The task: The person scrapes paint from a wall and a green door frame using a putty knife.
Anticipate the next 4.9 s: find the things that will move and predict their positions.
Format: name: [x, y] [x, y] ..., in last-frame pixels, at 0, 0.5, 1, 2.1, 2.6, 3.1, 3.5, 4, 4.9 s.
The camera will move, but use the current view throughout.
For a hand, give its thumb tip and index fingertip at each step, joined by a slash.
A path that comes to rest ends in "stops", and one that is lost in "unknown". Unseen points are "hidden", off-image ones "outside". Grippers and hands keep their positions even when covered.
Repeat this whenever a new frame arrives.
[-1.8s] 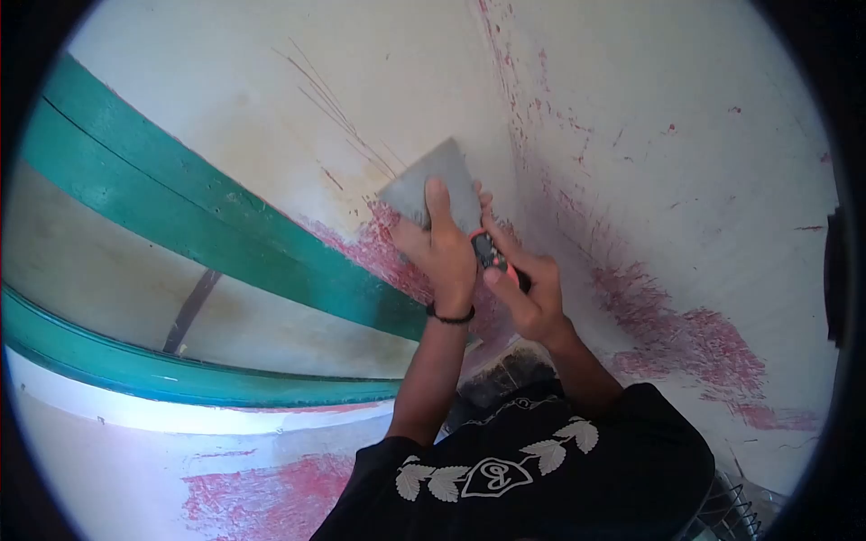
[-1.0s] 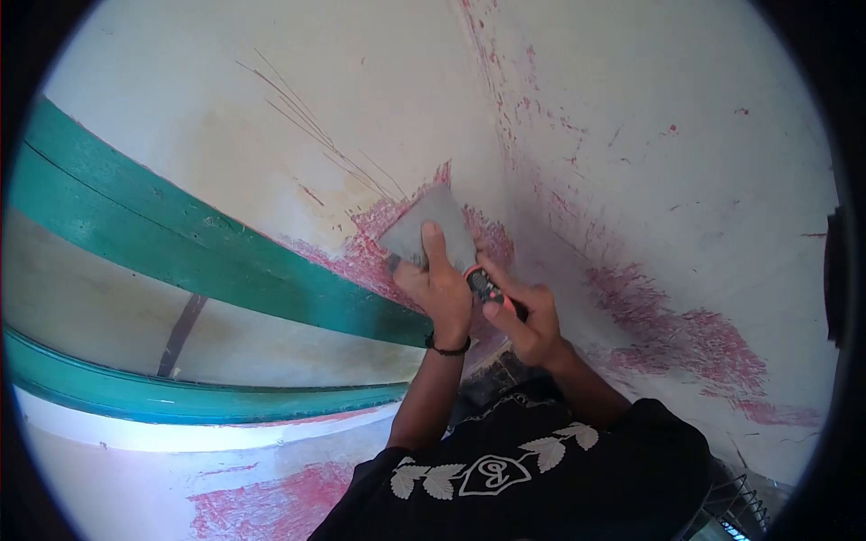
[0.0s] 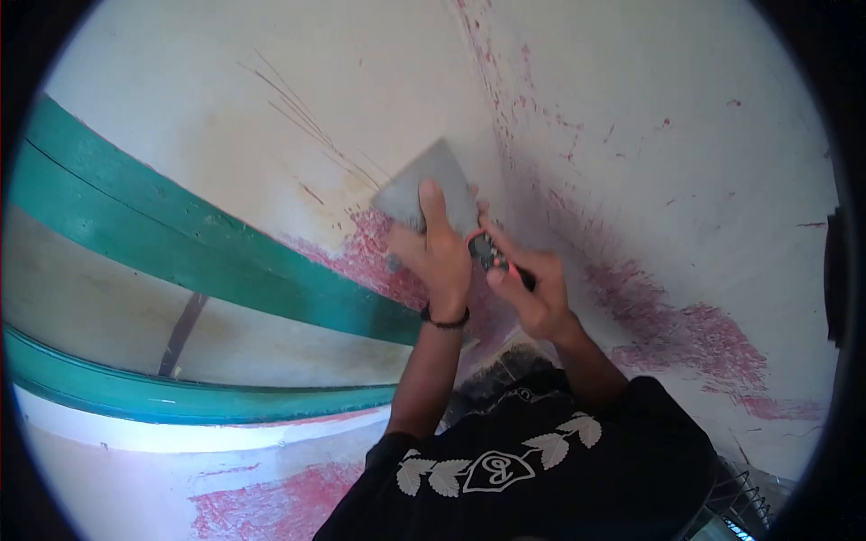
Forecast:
putty knife with black and orange handle: [453, 212] [446, 236] [443, 251] [440, 252] [437, 245] [433, 248] [435, 228] [439, 250] [438, 255]
left hand: [427, 184]/[452, 186] [422, 211]/[444, 213] [418, 216]/[443, 215] [414, 219]/[434, 217] [408, 212]/[432, 211] [406, 219]/[435, 220] [400, 199]/[427, 198] [413, 228]/[436, 234] [406, 231]/[439, 229]
right hand: [498, 280]/[487, 230] [487, 299]/[479, 248] [484, 302]/[478, 252] [482, 303]/[476, 251] [482, 298]/[473, 247] [476, 306]/[468, 254] [477, 283]/[471, 239] [481, 297]/[476, 250] [482, 310]/[477, 261]

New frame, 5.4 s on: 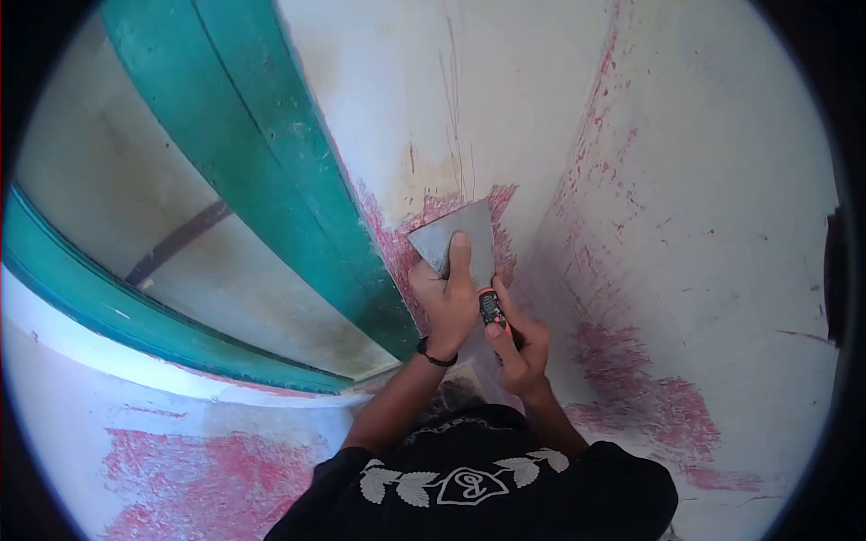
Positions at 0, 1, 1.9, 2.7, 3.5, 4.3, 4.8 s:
putty knife with black and orange handle: [474, 265] [478, 260] [488, 253] [476, 259] [468, 266] [471, 276] [467, 276]
left hand: [459, 231]/[475, 237] [465, 222]/[483, 231] [474, 219]/[489, 230] [467, 225]/[482, 232] [456, 230]/[470, 236] [456, 243]/[474, 254] [456, 239]/[471, 246]
right hand: [492, 326]/[498, 279] [494, 326]/[501, 277] [506, 317]/[514, 267] [495, 322]/[502, 275] [485, 332]/[492, 285] [488, 339]/[494, 295] [485, 330]/[488, 288]

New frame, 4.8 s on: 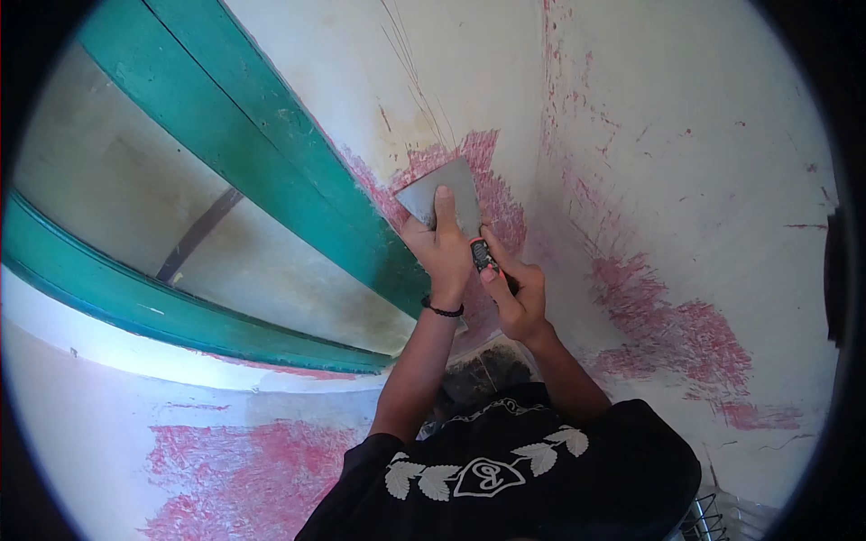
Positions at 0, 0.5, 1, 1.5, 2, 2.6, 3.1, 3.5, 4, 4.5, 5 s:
putty knife with black and orange handle: [463, 220] [448, 250] [430, 313] [424, 274] [419, 254] [427, 261] [429, 263] [428, 260] [426, 246] [412, 243] [389, 246]
left hand: [445, 186]/[463, 192] [429, 224]/[452, 234] [387, 323]/[408, 297] [363, 334]/[388, 306] [419, 241]/[446, 240] [416, 243]/[426, 230] [415, 245]/[423, 232] [413, 240]/[422, 226] [409, 224]/[416, 210] [390, 220]/[403, 204] [369, 219]/[393, 219]
right hand: [488, 269]/[487, 230] [464, 302]/[471, 259] [441, 358]/[458, 327] [425, 324]/[442, 292] [438, 304]/[443, 264] [454, 310]/[453, 264] [457, 306]/[452, 261] [455, 298]/[450, 255] [457, 283]/[456, 241] [447, 297]/[445, 246] [420, 308]/[421, 256]

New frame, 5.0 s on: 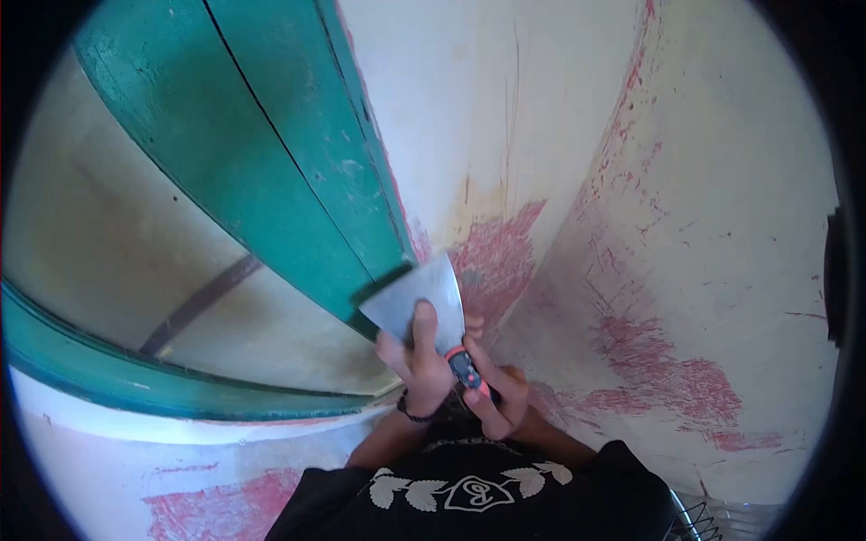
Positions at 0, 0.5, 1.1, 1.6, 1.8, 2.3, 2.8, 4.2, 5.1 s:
left hand: [422, 299]/[441, 294] [423, 306]/[442, 292] [424, 306]/[446, 302] [419, 312]/[438, 305] [418, 317]/[438, 311] [416, 307]/[439, 311] [411, 303]/[434, 302] stops

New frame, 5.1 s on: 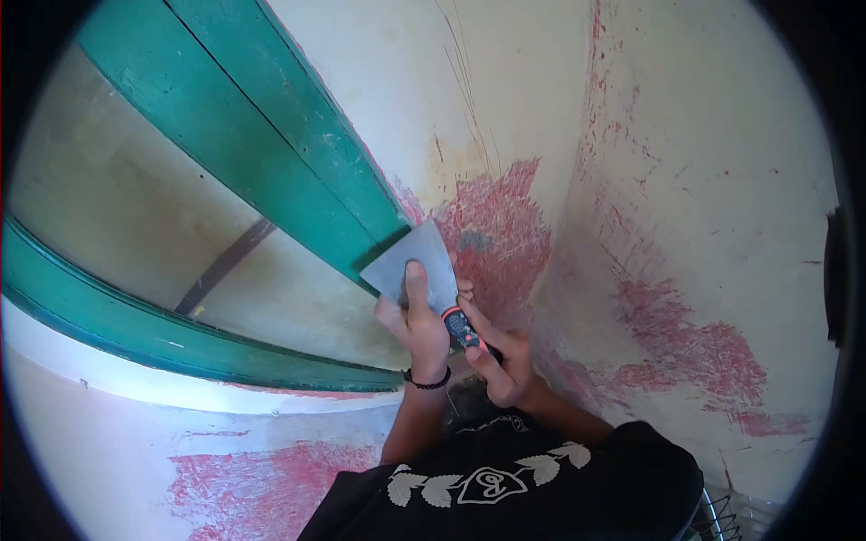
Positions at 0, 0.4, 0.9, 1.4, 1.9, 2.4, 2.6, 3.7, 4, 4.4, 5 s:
putty knife with black and orange handle: [434, 289] [431, 270] [439, 283] [442, 261] [449, 271] [449, 283] [451, 275] [459, 271] [457, 265] [454, 256] [449, 256]
left hand: [407, 259]/[434, 254] [405, 240]/[432, 235] [412, 251]/[438, 246] [423, 228]/[449, 228] [428, 239]/[450, 234] [430, 249]/[455, 245] [431, 244]/[454, 241] [440, 228]/[467, 233] [433, 233]/[463, 233] [431, 224]/[458, 222] [422, 218]/[451, 216]
right hand: [474, 346]/[465, 298] [473, 332]/[463, 287] [482, 337]/[471, 291] [489, 330]/[478, 285] [490, 330]/[481, 285] [489, 335]/[481, 288] [489, 327]/[481, 283] [499, 313]/[494, 264] [500, 320]/[490, 273] [497, 316]/[487, 272] [500, 311]/[484, 261]

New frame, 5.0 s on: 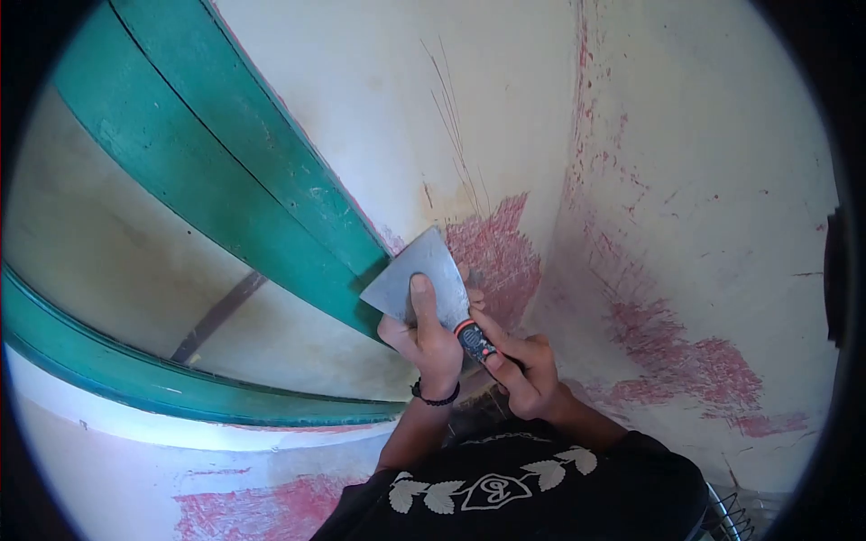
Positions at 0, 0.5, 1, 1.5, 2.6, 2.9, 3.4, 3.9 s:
putty knife with black and orange handle: [442, 302] [476, 336] [521, 304] [524, 285] [518, 288] [521, 289] [521, 283] [523, 270]
left hand: [414, 267]/[442, 260] [460, 318]/[473, 318] [499, 350]/[513, 350] [503, 304]/[520, 292] [513, 263]/[519, 260] [517, 261]/[521, 257] [518, 257]/[524, 254] [513, 248]/[519, 241]
right hand: [495, 352]/[477, 304] [503, 377]/[501, 337] [532, 350]/[540, 314] [548, 326]/[553, 287] [540, 331]/[540, 291] [541, 330]/[538, 294] [541, 322]/[546, 280] [549, 317]/[548, 274]

